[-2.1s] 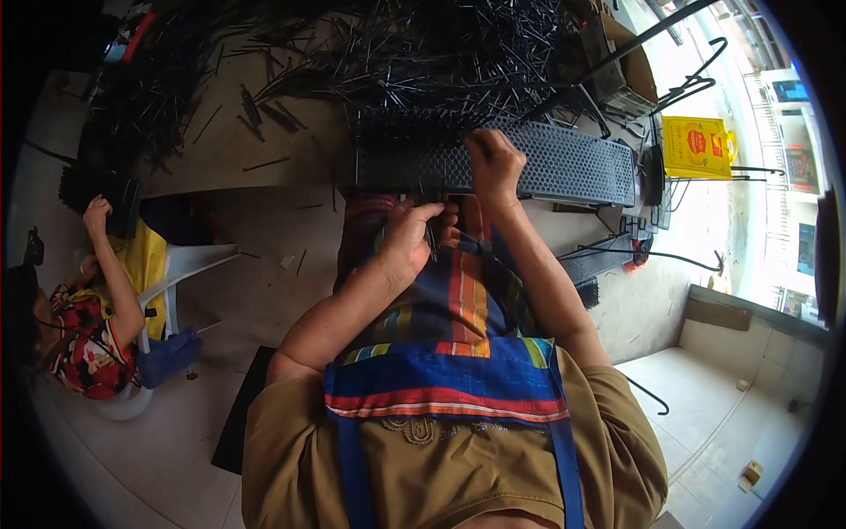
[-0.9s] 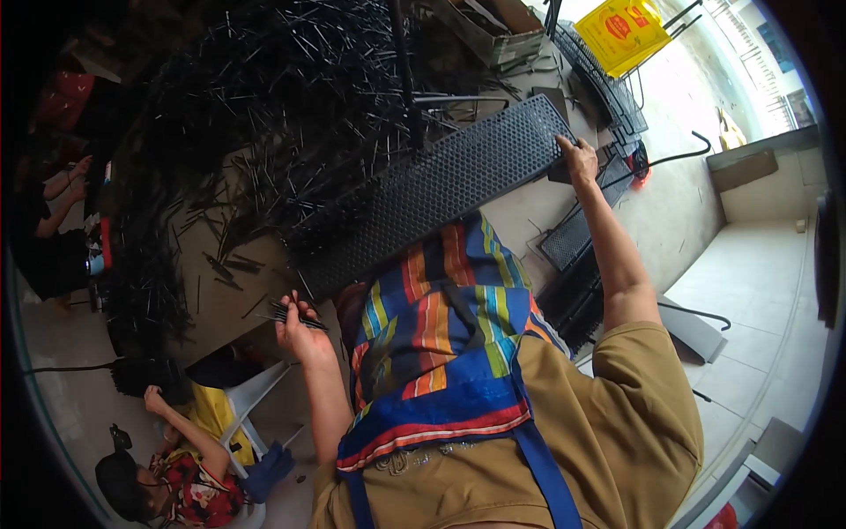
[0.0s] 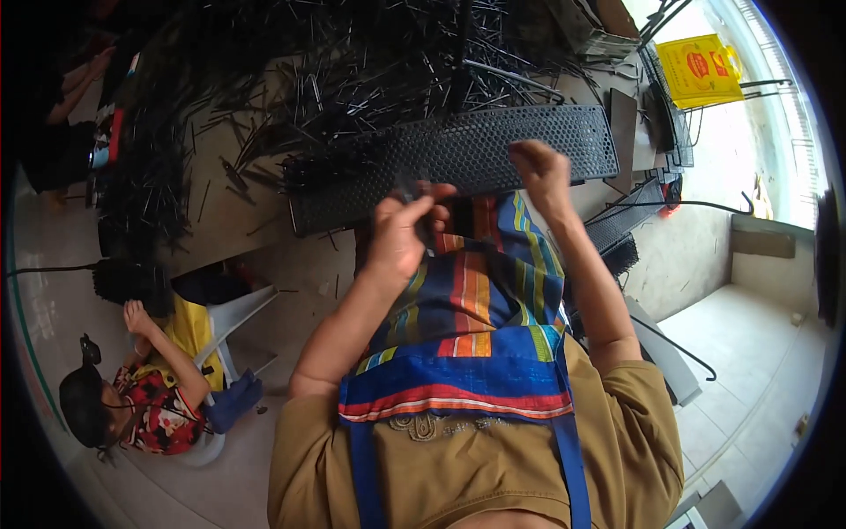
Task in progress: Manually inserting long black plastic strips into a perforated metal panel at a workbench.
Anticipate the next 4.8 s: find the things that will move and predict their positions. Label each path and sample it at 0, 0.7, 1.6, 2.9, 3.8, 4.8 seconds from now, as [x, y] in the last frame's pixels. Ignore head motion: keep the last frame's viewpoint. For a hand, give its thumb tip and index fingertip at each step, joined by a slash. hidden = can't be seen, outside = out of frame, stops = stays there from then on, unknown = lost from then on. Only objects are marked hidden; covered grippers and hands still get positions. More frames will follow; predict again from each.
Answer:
bundle of black plastic strips: [423, 218] [440, 230] [423, 201] [424, 201] [422, 194] [429, 194]
left hand: [423, 198]/[422, 186] [443, 227]/[452, 217] [426, 187]/[426, 183] [426, 188]/[426, 180] [430, 185]/[430, 176] [434, 184]/[434, 176]
right hand: [519, 155]/[518, 145] [446, 118]/[449, 112] [408, 124]/[407, 117] [422, 123]/[421, 115] [441, 138]/[443, 134] [434, 114]/[432, 106]

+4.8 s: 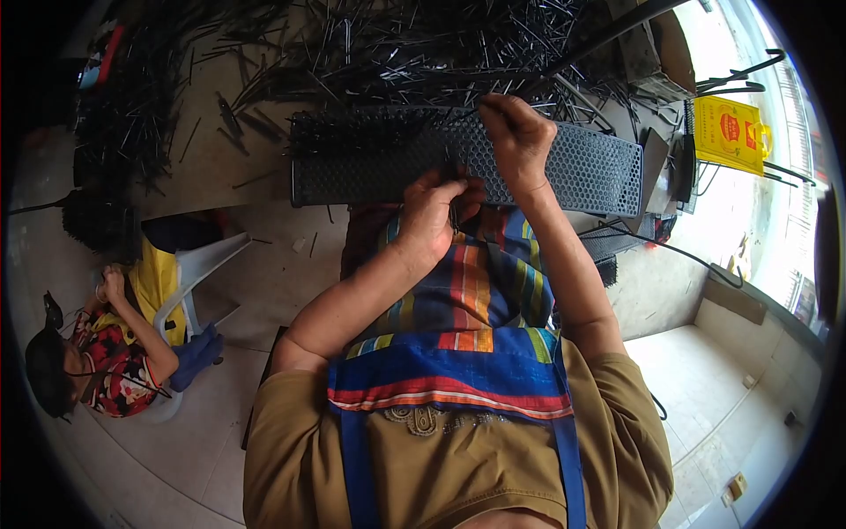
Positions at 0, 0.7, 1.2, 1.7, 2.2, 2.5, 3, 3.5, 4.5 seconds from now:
left hand: [463, 182]/[464, 174] [461, 184]/[465, 175] [460, 180]/[465, 169] [468, 181]/[471, 171] [460, 182]/[465, 173] [463, 180]/[465, 174] [461, 180]/[463, 172] [465, 180]/[468, 169] [473, 175]/[480, 166]
right hand: [487, 109]/[488, 99] [480, 111]/[480, 103] [487, 137]/[488, 128] [481, 148]/[482, 134] [508, 110]/[512, 106] [481, 117]/[481, 109] [490, 127]/[479, 107] [515, 119]/[523, 113] [491, 149]/[491, 141]

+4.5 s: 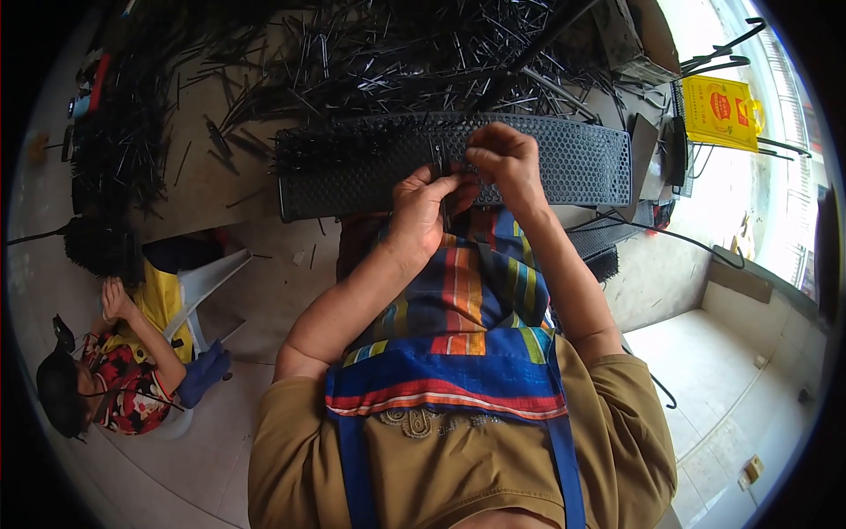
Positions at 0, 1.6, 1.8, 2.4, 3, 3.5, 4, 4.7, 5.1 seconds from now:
bundle of black plastic strips: [442, 180] [452, 186] [454, 189] [455, 187] [454, 171] [456, 181] [464, 174] [465, 185] [475, 180]
left hand: [456, 177]/[462, 167] [459, 180]/[462, 171] [461, 178]/[464, 169] [460, 177]/[462, 167] [466, 182]/[471, 169] [464, 182]/[468, 170] [471, 177]/[478, 169] [470, 180]/[475, 171] [477, 178]/[486, 171]
right hand: [472, 149]/[471, 142] [483, 118]/[482, 111] [489, 120]/[486, 109] [486, 121]/[482, 112] [514, 126]/[521, 123] [497, 118]/[500, 109] [501, 143]/[503, 139] [499, 123]/[500, 117] [512, 143]/[511, 142]

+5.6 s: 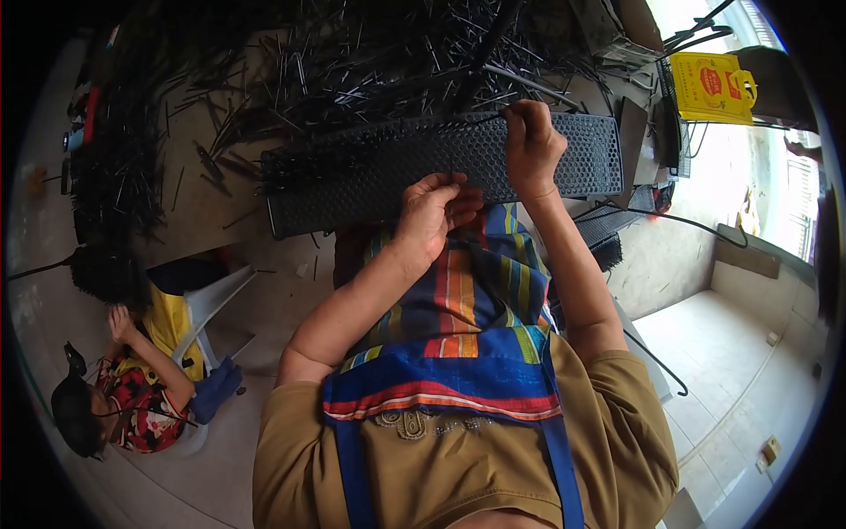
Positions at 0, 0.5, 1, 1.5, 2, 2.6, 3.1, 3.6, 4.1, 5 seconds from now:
bundle of black plastic strips: [453, 188] [455, 187] [475, 179] hidden hidden hidden hidden hidden hidden hidden
left hand: [457, 187]/[465, 178] [461, 189]/[469, 178] [473, 190]/[485, 179] [466, 169]/[466, 156] [470, 170]/[471, 156] [467, 170]/[469, 161] [299, 96]/[287, 55] [348, 118]/[362, 69] [339, 108]/[348, 40] [354, 99]/[356, 34]
right hand: [512, 111]/[516, 108] [489, 123]/[489, 120] [490, 141]/[490, 134] [508, 115]/[510, 110] [499, 116]/[497, 109] [495, 119]/[492, 115] [503, 154]/[502, 140] stops

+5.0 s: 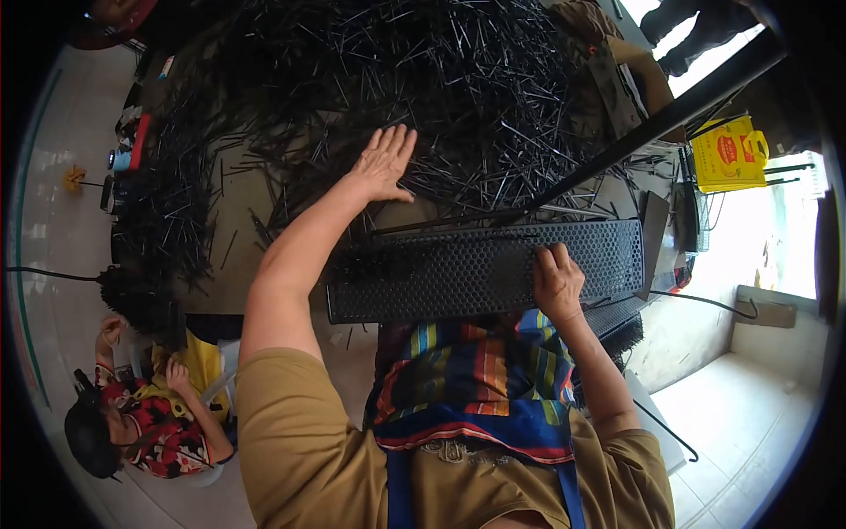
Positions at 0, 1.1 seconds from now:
left hand: [410, 193]/[416, 130] [402, 174]/[414, 129]

